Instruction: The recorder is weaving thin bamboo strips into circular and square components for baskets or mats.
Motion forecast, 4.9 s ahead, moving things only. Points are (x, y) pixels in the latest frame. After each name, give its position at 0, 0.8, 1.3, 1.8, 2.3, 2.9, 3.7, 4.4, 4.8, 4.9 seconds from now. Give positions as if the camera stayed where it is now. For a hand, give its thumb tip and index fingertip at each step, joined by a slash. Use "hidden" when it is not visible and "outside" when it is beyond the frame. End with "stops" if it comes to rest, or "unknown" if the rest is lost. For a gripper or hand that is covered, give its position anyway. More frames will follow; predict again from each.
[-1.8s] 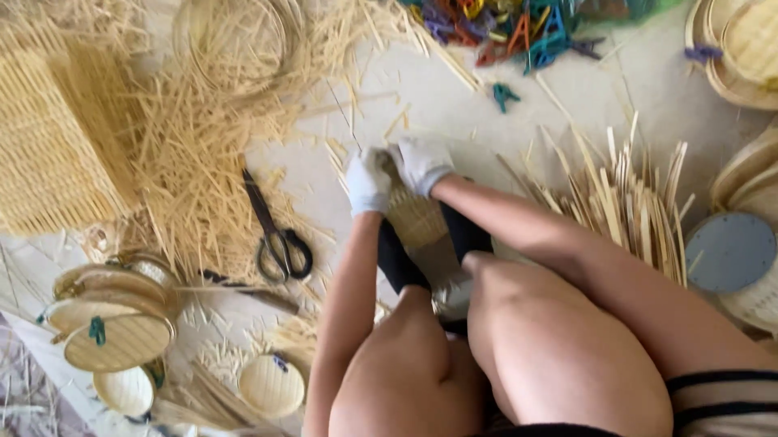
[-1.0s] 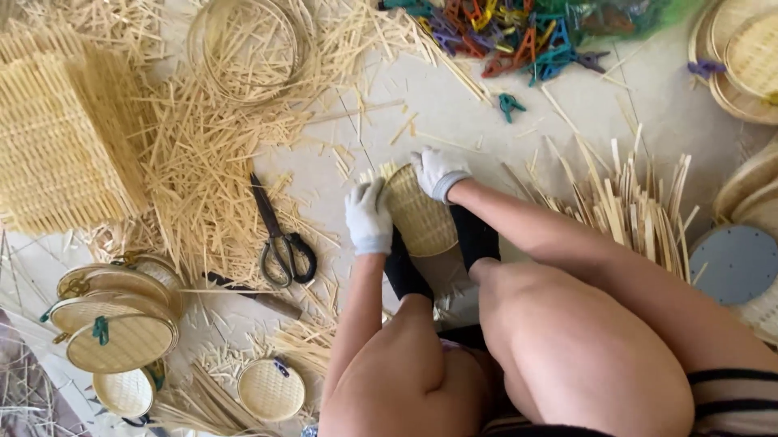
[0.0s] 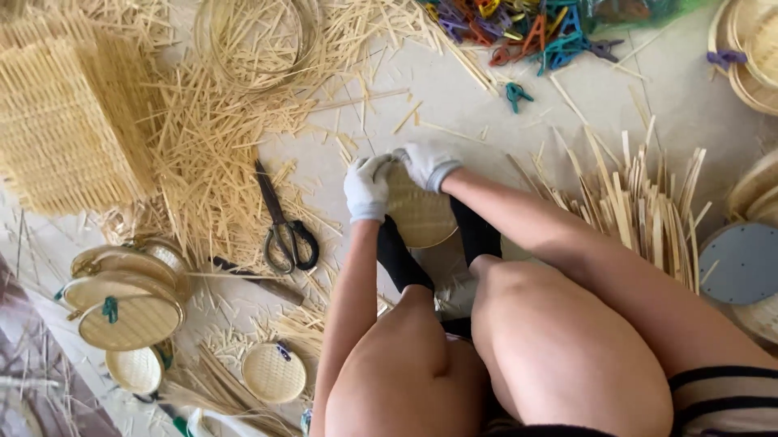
round woven bamboo tray with hoop rim: (419, 205) (418, 203) (417, 206) (418, 207) (425, 214) (428, 199) (421, 195) (413, 192) stops
left hand: (382, 168)/(383, 162) (384, 170)/(386, 157) (382, 165)/(383, 163) (382, 178)/(381, 173) (377, 189)/(381, 188) (370, 180)/(375, 173) (384, 162)/(383, 153) (368, 166)/(364, 165) stops
right hand: (393, 161)/(396, 163) (400, 155)/(392, 151) (385, 157)/(393, 159) (395, 158)/(404, 159) (374, 177)/(391, 183) (457, 154)/(461, 150) (421, 144)/(422, 139) (427, 146)/(427, 142) stops

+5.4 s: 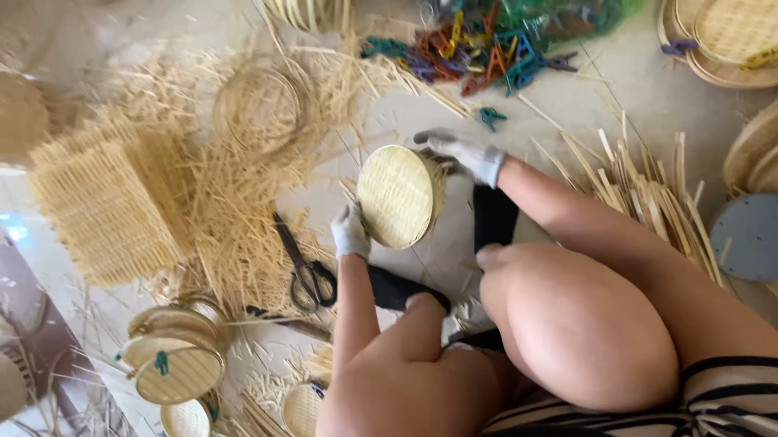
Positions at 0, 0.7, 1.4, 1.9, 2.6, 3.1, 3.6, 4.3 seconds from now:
round woven bamboo tray with hoop rim: (396, 197) (419, 197) (371, 149) (401, 165) (404, 173) (398, 167) stops
round wooden mold with block handle: hidden (416, 197) (370, 148) (399, 164) (404, 173) (398, 160) (382, 157) (381, 162)
large black scissors: (301, 267) (301, 267) (301, 267) (301, 267) (308, 269) (308, 272) (346, 259) (391, 242)
left hand: (356, 203)/(362, 202) (403, 233)/(394, 217) (381, 266)/(366, 255) (382, 258)/(369, 246) (330, 280)/(319, 271) (329, 290)/(321, 291) (365, 265)/(361, 269) (393, 250)/(386, 247)
right hand: (428, 146)/(417, 148) (408, 211)/(401, 206) (363, 188)/(350, 133) (394, 201)/(375, 152) (417, 179)/(419, 150) (439, 165)/(434, 164) (411, 166)/(392, 145) (413, 183)/(386, 172)

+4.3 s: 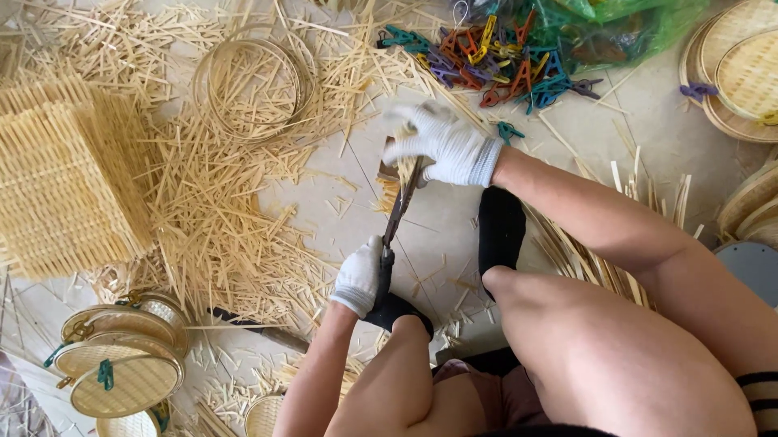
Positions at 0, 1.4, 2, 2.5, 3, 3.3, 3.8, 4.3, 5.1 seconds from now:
round woven bamboo tray with hoop rim: (408, 168) (417, 174) (411, 184) (418, 184) (427, 175) (433, 160) (427, 177) (417, 171) (425, 178)
round wooden mold with block handle: (393, 159) (398, 174) (395, 181) (401, 181) (409, 170) (417, 163) (410, 168) (404, 165) (409, 170)
large black scissors: (388, 245) (392, 250) (395, 249) (401, 254) (405, 248) (408, 254) (409, 244) (405, 242) (403, 251)
left hand: (386, 252)/(378, 248) (397, 274)/(386, 255) (397, 270)/(387, 260) (398, 273)/(390, 263) (405, 267)/(397, 247) (405, 273)/(396, 270) (407, 261)/(401, 244) (404, 259)/(396, 245) (400, 266)/(389, 251)
right hand: (423, 185)/(397, 170) (425, 198)/(409, 146) (420, 206)/(404, 137) (429, 204)/(414, 160) (435, 196)/(421, 155) (444, 183)/(425, 147) (432, 211)/(419, 158) (430, 196)/(410, 138) (438, 194)/(418, 155)

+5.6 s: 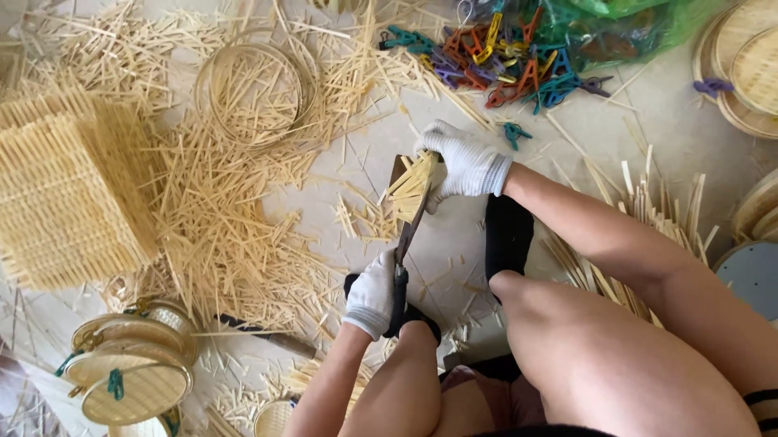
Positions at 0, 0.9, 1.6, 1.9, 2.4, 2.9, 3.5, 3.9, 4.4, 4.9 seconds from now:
round woven bamboo tray with hoop rim: (417, 182) (424, 187) (421, 189) (424, 193) (420, 193) (450, 189) (413, 184) (412, 203) (414, 218) (413, 219)
round wooden mold with block handle: (402, 177) (411, 179) (406, 185) (408, 191) (406, 191) (447, 189) (412, 189) (411, 209) (414, 223) (415, 224)
large black scissors: (400, 257) (396, 264) (392, 271) (393, 281) (395, 279) (375, 302) (262, 237) stops
left hand: (400, 274)/(391, 254) (394, 283)/(385, 275) (400, 289)/(390, 281) (394, 296)/(389, 290) (398, 295)/(389, 284) (374, 316)/(358, 317) (286, 246)/(274, 246) (370, 191)/(374, 187) (376, 190)/(382, 195) (378, 191)/(384, 193)
right hand: (430, 208)/(418, 149) (437, 192)/(426, 158) (424, 220)/(410, 169) (428, 221)/(421, 169) (425, 222)/(420, 179) (448, 177)/(445, 138) (444, 183)/(422, 152) (407, 172)/(405, 171) (411, 180)/(418, 171) (411, 180)/(416, 182)

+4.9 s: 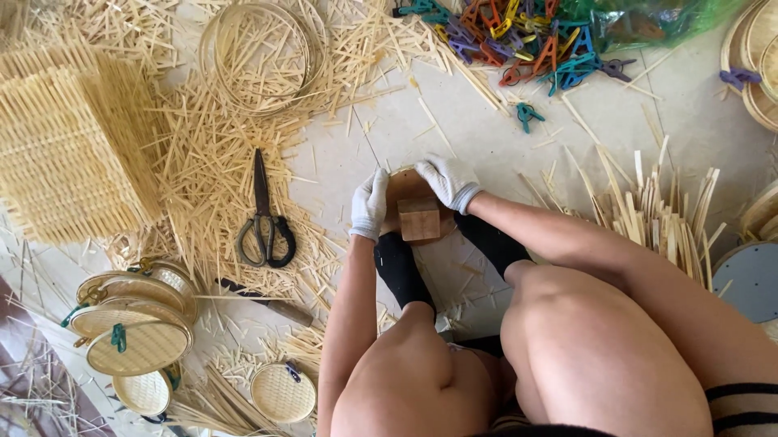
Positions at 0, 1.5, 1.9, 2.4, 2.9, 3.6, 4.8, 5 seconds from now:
round wooden mold with block handle: (418, 208) (417, 211) (420, 213) (421, 208) (320, 165) (268, 195) stops
left hand: (383, 171)/(389, 173) (383, 176)/(394, 176) (384, 177)/(397, 182) (409, 199)/(389, 167) (348, 179)/(327, 161) (367, 189)/(368, 184) (367, 176)/(365, 170) (379, 180)/(377, 176)
right hand: (418, 163)/(422, 165) (419, 163)/(418, 167) (419, 168)/(420, 174) (432, 157)/(432, 156) (430, 164)/(428, 160) (385, 159)/(381, 160) (448, 176)/(452, 171) (410, 160)/(415, 157)

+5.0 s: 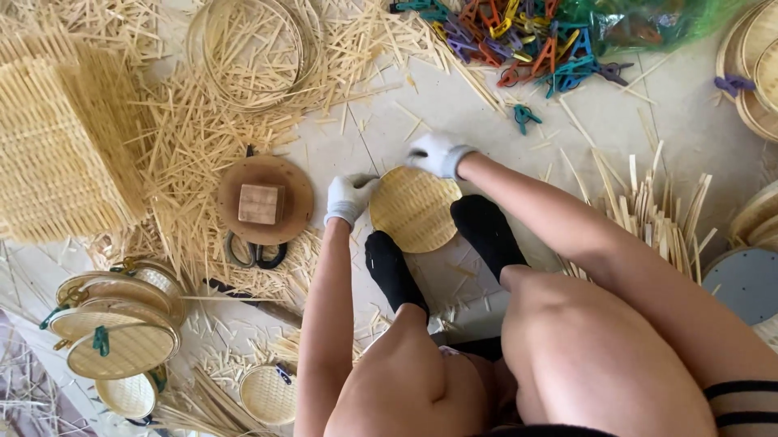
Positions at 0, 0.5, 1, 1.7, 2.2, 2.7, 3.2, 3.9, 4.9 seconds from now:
left hand: (377, 182)/(375, 177) (358, 169)/(357, 172) (383, 182)/(379, 179) (378, 185)/(375, 183) (370, 187)/(367, 184) (367, 185)/(365, 182) (375, 192)/(370, 190) (369, 186)/(371, 187) (370, 192)/(367, 197)
right hand: (409, 161)/(414, 159) (432, 147)/(434, 145) (398, 167)/(401, 163) (393, 166)/(393, 163) (414, 162)/(424, 158) (407, 157)/(407, 155) (405, 158)/(406, 160) (655, 278)/(693, 277) (666, 76)/(669, 79)

